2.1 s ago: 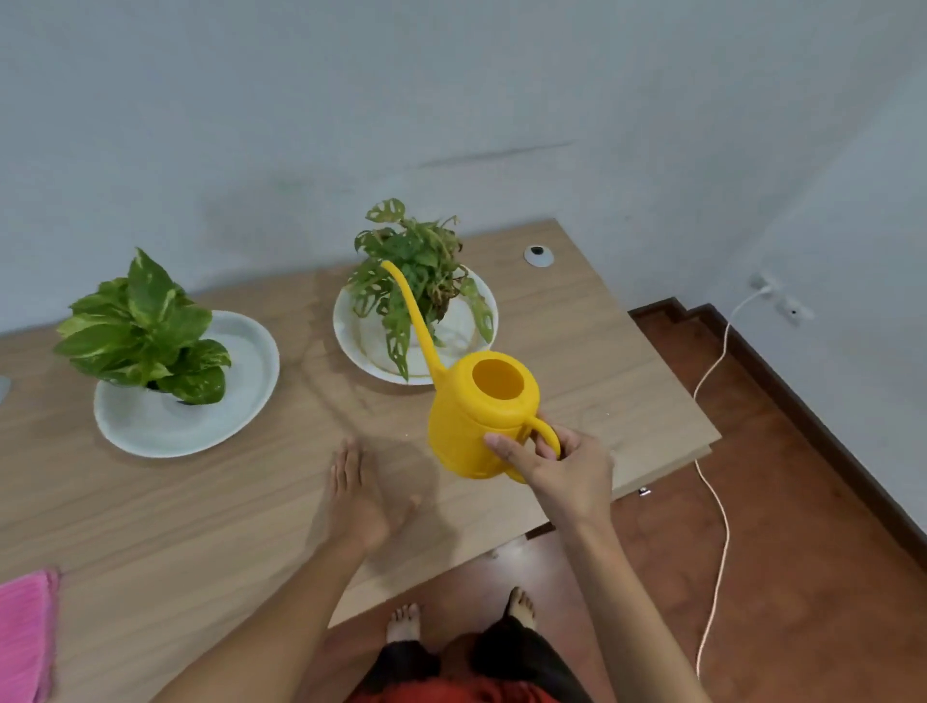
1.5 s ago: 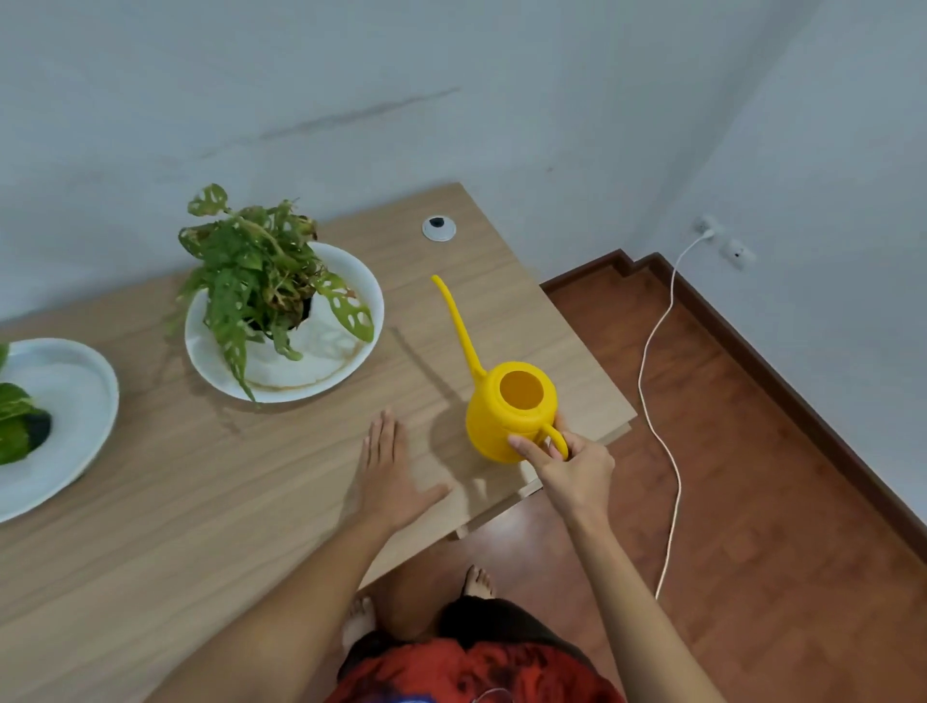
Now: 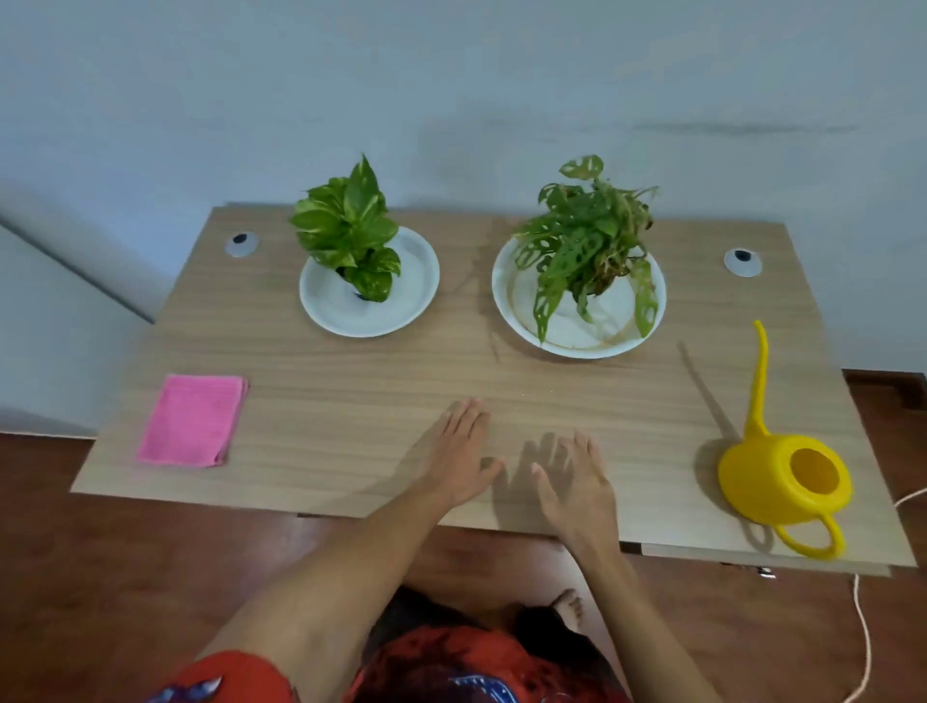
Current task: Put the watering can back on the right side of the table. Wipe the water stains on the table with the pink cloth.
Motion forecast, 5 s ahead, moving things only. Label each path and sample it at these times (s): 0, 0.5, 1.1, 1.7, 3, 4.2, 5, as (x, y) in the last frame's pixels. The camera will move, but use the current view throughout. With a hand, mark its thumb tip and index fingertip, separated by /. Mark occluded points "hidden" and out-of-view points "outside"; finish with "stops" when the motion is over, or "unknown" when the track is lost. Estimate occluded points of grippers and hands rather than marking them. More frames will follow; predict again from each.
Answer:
pink cloth: (193, 420) (193, 420) (227, 369) (257, 311) (495, 387) (551, 401) (621, 422)
left hand: (501, 455)/(482, 405) (287, 416)/(277, 383) (244, 354)/(242, 329) (278, 303)/(279, 282) (532, 384)/(521, 353) (496, 364)/(476, 347) (509, 364)/(481, 329)
right hand: (535, 467)/(564, 438) (321, 433)/(338, 413) (345, 395)/(354, 369) (347, 392)/(352, 367) (624, 444)/(637, 416) (537, 377)/(586, 377) (594, 396)/(641, 384)

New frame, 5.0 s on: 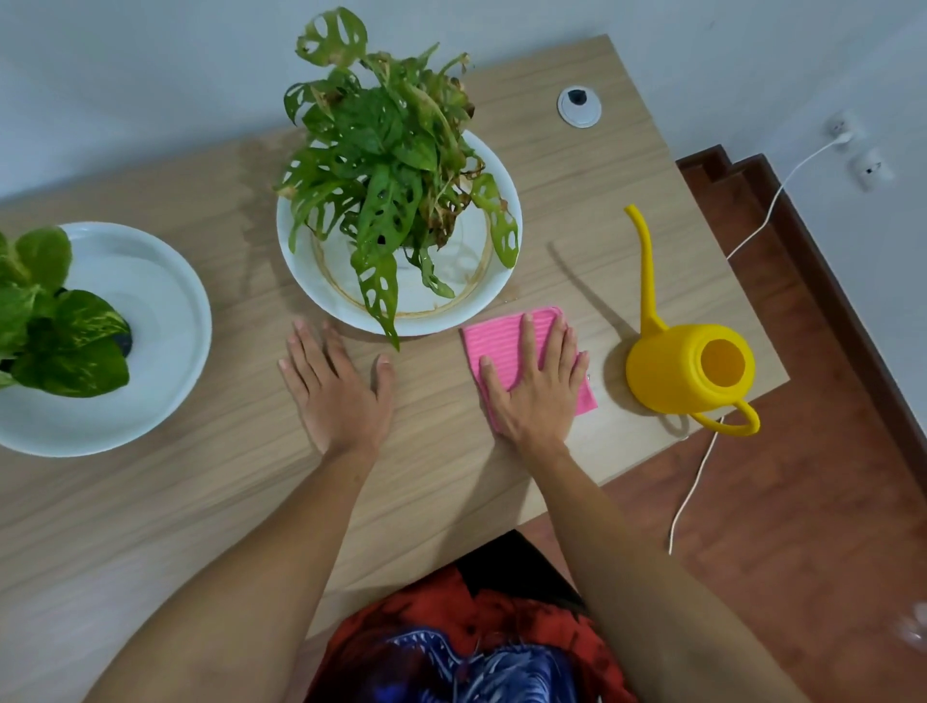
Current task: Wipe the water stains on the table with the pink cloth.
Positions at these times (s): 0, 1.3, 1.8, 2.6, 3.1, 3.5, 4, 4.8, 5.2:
pink cloth: (527, 368) (556, 215) (552, 293) (571, 242) (551, 160) (559, 229) (522, 345) (317, 398) (275, 315)
left hand: (375, 359)/(316, 329) (373, 357)/(316, 332) (374, 356)/(315, 329) (374, 360)/(315, 332) (374, 360)/(317, 330) (376, 358)/(319, 331) (355, 395)/(304, 351) (201, 484)/(112, 471) (204, 479)/(113, 469)
right hand: (489, 358)/(533, 318) (502, 222)/(536, 174) (506, 291)/(534, 252) (528, 229)/(566, 201) (505, 153)/(539, 123) (516, 228)/(544, 190) (476, 345)/(505, 303) (267, 413)/(289, 354) (226, 332)/(245, 278)

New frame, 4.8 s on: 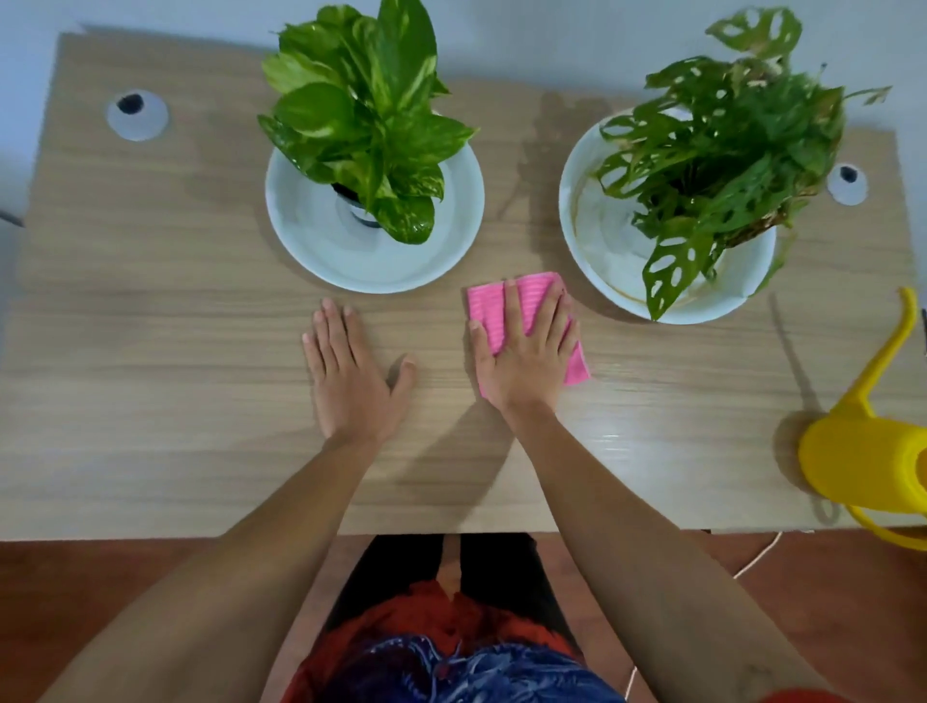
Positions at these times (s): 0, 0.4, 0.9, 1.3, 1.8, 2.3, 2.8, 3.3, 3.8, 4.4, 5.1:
pink cloth: (526, 332) (519, 246) (520, 229) (605, 370) (745, 338) (790, 223) (774, 308) (660, 386) (426, 377) (422, 379) (267, 401)
left hand: (404, 358)/(339, 313) (404, 355)/(341, 312) (407, 355)/(343, 311) (489, 377)/(456, 318) (584, 333)/(539, 284) (581, 333)/(539, 284) (581, 333)/(541, 283) (396, 390)/(354, 342) (278, 405)/(228, 362) (461, 373)/(434, 326) (318, 402)/(300, 348)
right hand: (481, 325)/(518, 284) (476, 242)/(507, 204) (475, 228)/(506, 188) (567, 360)/(600, 322) (709, 319)/(746, 296) (751, 220)/(792, 191) (737, 293)/(776, 269) (625, 365)/(664, 343) (380, 373)/(421, 331) (513, 373)/(527, 336) (514, 372)/(528, 336)

